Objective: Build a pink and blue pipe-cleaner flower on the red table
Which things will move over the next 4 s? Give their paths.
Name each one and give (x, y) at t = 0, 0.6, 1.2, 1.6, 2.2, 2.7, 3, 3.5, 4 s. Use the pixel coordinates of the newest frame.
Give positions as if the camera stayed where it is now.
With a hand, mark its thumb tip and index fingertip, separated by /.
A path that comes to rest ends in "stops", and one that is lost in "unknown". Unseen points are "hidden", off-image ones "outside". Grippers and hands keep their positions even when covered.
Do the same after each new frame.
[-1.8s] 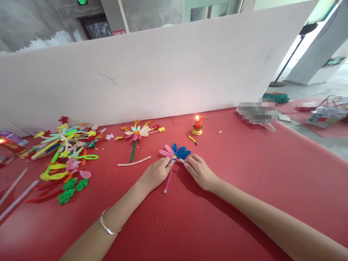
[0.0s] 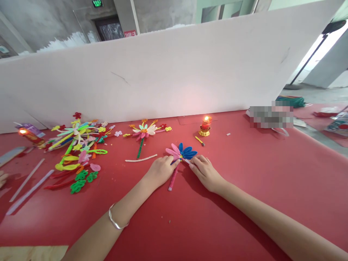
short translucent glue stick: (187, 161) (187, 162) (197, 154) (196, 155) (203, 148) (214, 127) stops
pink pipe-cleaner petal: (95, 167) (95, 167) (95, 167) (106, 160) (122, 148) (146, 149) (150, 151) (154, 153) (156, 154)
left hand: (178, 163)/(177, 162) (173, 169)/(179, 160) (151, 152)/(153, 147) (106, 158)/(99, 158) (126, 146)/(124, 142) (151, 149)/(149, 148) (154, 150)/(152, 152) (156, 151)/(156, 154) (156, 152)/(156, 154)
right hand: (191, 164)/(186, 167) (191, 164)/(190, 169) (198, 157)/(194, 162) (198, 157)/(195, 164) (205, 150)/(203, 157) (215, 132)/(210, 134) (213, 128)/(214, 131) stops

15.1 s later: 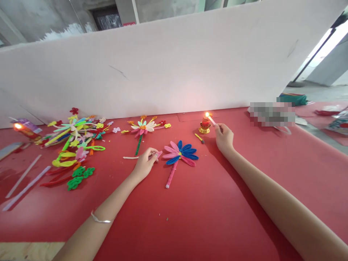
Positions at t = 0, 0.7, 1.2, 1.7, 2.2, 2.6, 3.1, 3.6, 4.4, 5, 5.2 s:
short translucent glue stick: (212, 121) (188, 135) (178, 155) (178, 156) (178, 156) (178, 157) (182, 158) (198, 140) (194, 148) (197, 150) (194, 150)
pink pipe-cleaner petal: (159, 154) (158, 152) (167, 156) (169, 157) (170, 158) (169, 158) (170, 159) (168, 160) (176, 164) (187, 163) (186, 163)
left hand: (158, 154)/(158, 154) (162, 154)/(162, 155) (168, 156)/(170, 161) (169, 158)/(172, 162) (171, 159)/(175, 159) (170, 160)/(174, 163) (170, 165)/(175, 163) (171, 159)/(166, 165) (174, 161)/(176, 169) (178, 172)/(178, 156) (180, 173)/(179, 157)
right hand: (216, 126)/(213, 127) (195, 139)/(189, 138) (180, 156)/(178, 157) (180, 157)/(176, 158) (180, 157)/(178, 158) (180, 159)/(179, 161) (181, 158)/(180, 160) (191, 143)/(193, 151) (178, 162)/(192, 160) (188, 161)/(192, 162) (189, 162)/(192, 164)

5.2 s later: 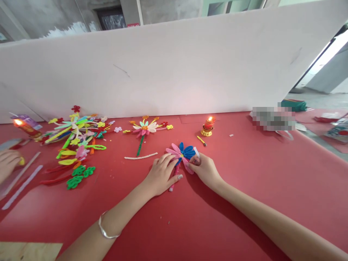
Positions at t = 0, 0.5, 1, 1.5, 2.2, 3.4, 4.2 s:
short translucent glue stick: (196, 152) (192, 158) (192, 162) (189, 167) (187, 168) (185, 169) (197, 157)
right hand: (190, 164)/(193, 166) (190, 163)/(188, 166) (190, 163)/(182, 160) (191, 165)/(187, 171) (189, 165)/(189, 172) (188, 168)/(187, 172) (193, 160)/(190, 159)

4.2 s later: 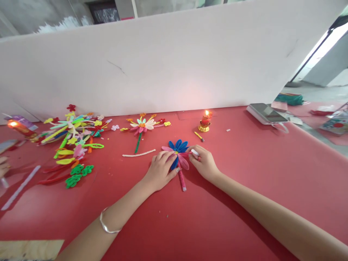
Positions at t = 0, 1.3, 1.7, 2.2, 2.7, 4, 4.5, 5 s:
short translucent glue stick: (195, 153) (200, 144) (201, 146) (200, 144) (199, 145) stops
small pink pipe-cleaner piece: (79, 152) (79, 152) (79, 152) (79, 152) (79, 152) (79, 151) (83, 149) (86, 147)
left hand: (179, 169)/(179, 156) (183, 170)/(184, 153) (183, 169)/(184, 154) (184, 170)/(184, 152) (184, 170)/(184, 153) (93, 152)/(87, 152) (90, 154)/(87, 154) (85, 147)/(85, 142)
right hand: (191, 156)/(187, 155) (190, 151)/(200, 153) (187, 153)/(201, 154) (191, 148)/(200, 155) (190, 151)/(200, 156) (190, 154)/(200, 155) (191, 154)/(198, 154) (191, 154)/(197, 153)

